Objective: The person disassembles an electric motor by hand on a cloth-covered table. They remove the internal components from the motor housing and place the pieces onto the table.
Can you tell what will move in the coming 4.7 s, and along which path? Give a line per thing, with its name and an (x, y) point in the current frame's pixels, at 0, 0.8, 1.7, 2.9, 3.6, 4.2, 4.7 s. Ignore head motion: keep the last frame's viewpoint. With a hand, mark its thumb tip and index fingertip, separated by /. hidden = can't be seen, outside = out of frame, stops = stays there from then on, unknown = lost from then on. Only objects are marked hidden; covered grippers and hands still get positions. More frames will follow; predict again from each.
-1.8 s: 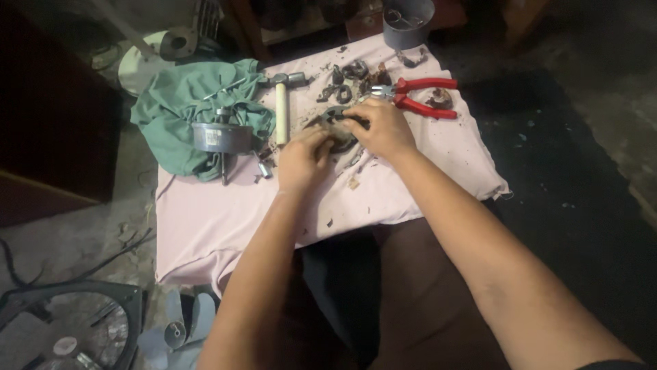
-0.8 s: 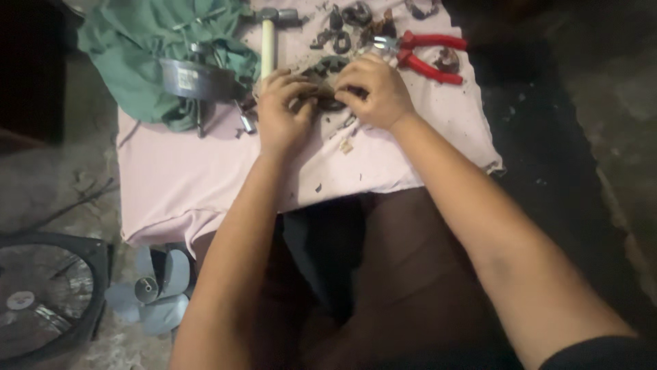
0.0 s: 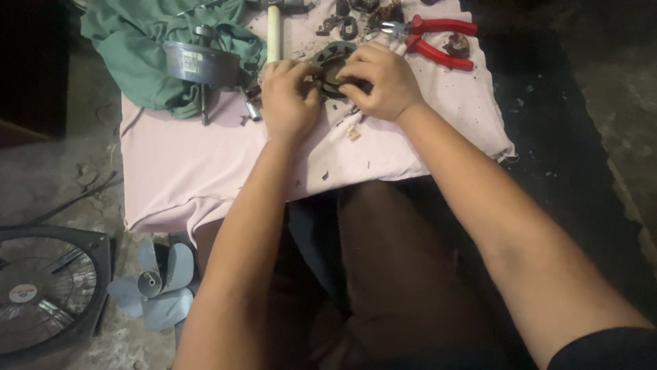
small brown sandpaper piece: (335, 75) (334, 68) (338, 66) (336, 65) (338, 65) (334, 70) (370, 43)
left hand: (317, 85)/(318, 72) (343, 95)/(320, 43) (343, 98)/(316, 43) (344, 96)/(316, 44) (343, 95)/(316, 43) (343, 94)/(313, 42) (351, 99)/(316, 34)
right hand: (344, 89)/(343, 79) (337, 88)/(337, 81) (349, 87)/(348, 81) (342, 79)/(343, 71) (339, 81)/(340, 72) (338, 76)/(336, 66) (387, 33)/(390, 29)

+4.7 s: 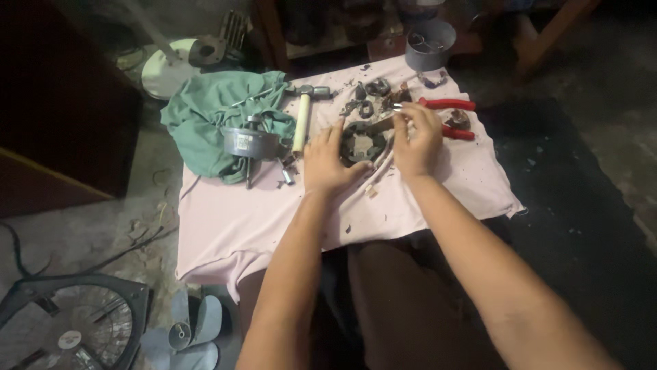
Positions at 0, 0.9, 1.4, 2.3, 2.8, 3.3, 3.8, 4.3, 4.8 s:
left hand: (369, 168)/(339, 118) (349, 152)/(354, 140) (347, 168)/(356, 150) (338, 142)/(345, 137) (338, 155)/(341, 141) (349, 148)/(341, 124) (347, 163)/(347, 148) (336, 160)/(350, 145) (354, 151)/(342, 110)
right hand: (397, 116)/(400, 113) (368, 139)/(372, 125) (373, 132)/(375, 128) (360, 168)/(361, 147) (360, 161)/(363, 143) (370, 142)/(373, 137) (371, 142)/(372, 136) (371, 146)/(370, 135) (378, 130)/(383, 122)

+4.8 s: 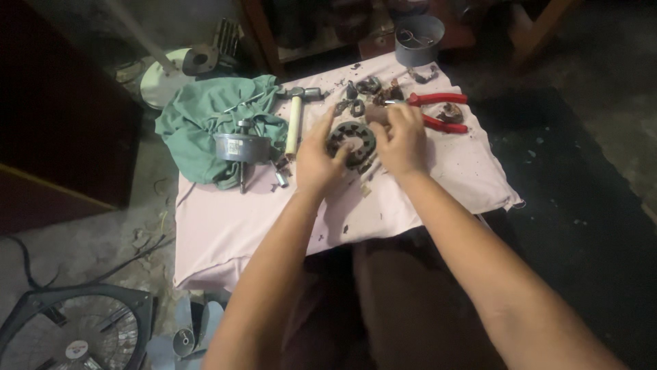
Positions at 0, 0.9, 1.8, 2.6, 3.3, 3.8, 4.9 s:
small brown sandpaper piece: (377, 114) (348, 146) hidden hidden hidden hidden hidden
left hand: (347, 150)/(332, 110) (345, 153)/(330, 121) (344, 159)/(332, 133) (343, 157)/(339, 134) stops
right hand: (371, 127)/(375, 119) (349, 153)/(343, 144) (362, 148)/(357, 138) (350, 160)/(343, 145) (356, 149)/(348, 142) (347, 151)/(342, 144) (354, 162)/(347, 161)

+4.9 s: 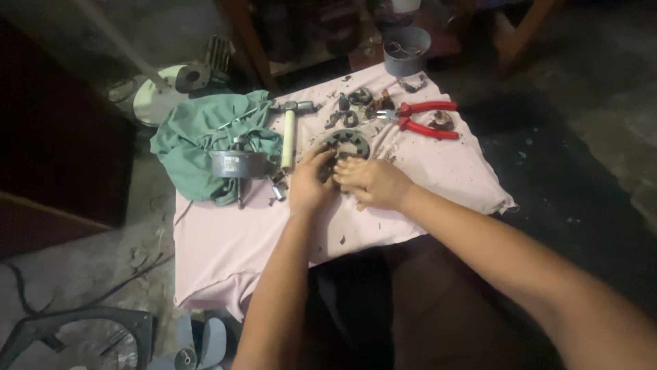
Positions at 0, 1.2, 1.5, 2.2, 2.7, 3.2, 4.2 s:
right hand: (349, 177)/(342, 176) (357, 169)/(345, 161) (359, 159)/(353, 153) (367, 148)/(362, 138) (355, 159)/(352, 154) (360, 154)/(360, 150) (365, 149)/(366, 144)

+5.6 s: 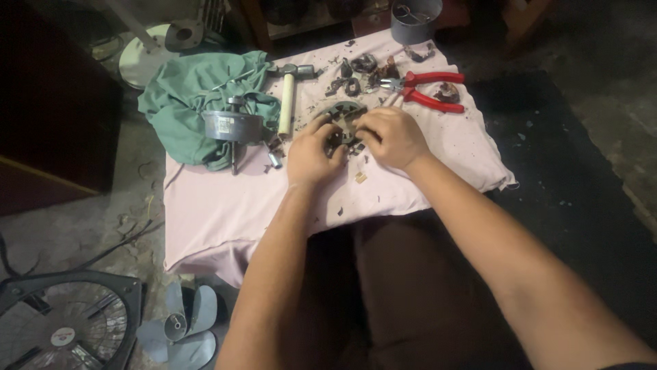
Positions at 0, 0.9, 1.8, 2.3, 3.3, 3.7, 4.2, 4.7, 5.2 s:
small brown sandpaper piece: (352, 118) (360, 118) (360, 108) (363, 107) (354, 118) (357, 112) (358, 106) (349, 124) (354, 125)

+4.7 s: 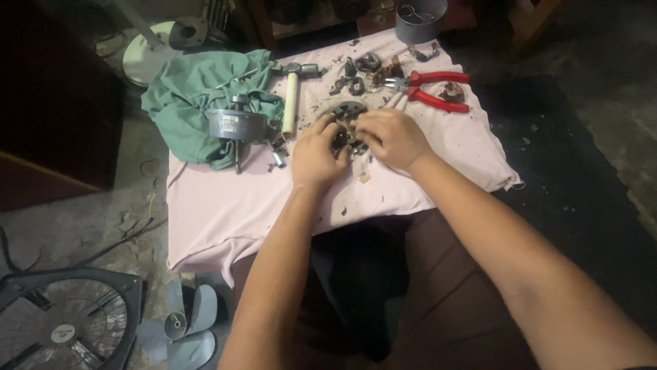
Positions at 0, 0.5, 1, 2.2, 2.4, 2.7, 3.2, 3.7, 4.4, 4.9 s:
small brown sandpaper piece: (354, 122) (359, 124) (367, 102) (369, 102) (355, 124) (355, 124) (355, 124) (374, 103) stops
left hand: (347, 150)/(343, 131) (348, 150)/(341, 131) (347, 149)/(341, 131) (348, 149)/(342, 131) (347, 150)/(341, 131) (347, 149)/(341, 127) (345, 151)/(340, 131) (351, 149)/(345, 125) (359, 157)/(357, 145) (331, 134)/(326, 129)
right hand: (361, 133)/(357, 125) (363, 128)/(361, 125) (370, 123)/(363, 119) (367, 124)/(366, 115) (361, 134)/(359, 124) (361, 133)/(359, 123) (362, 131)/(359, 123) (367, 122)/(369, 115) (370, 122)/(373, 116) (365, 126)/(366, 121)

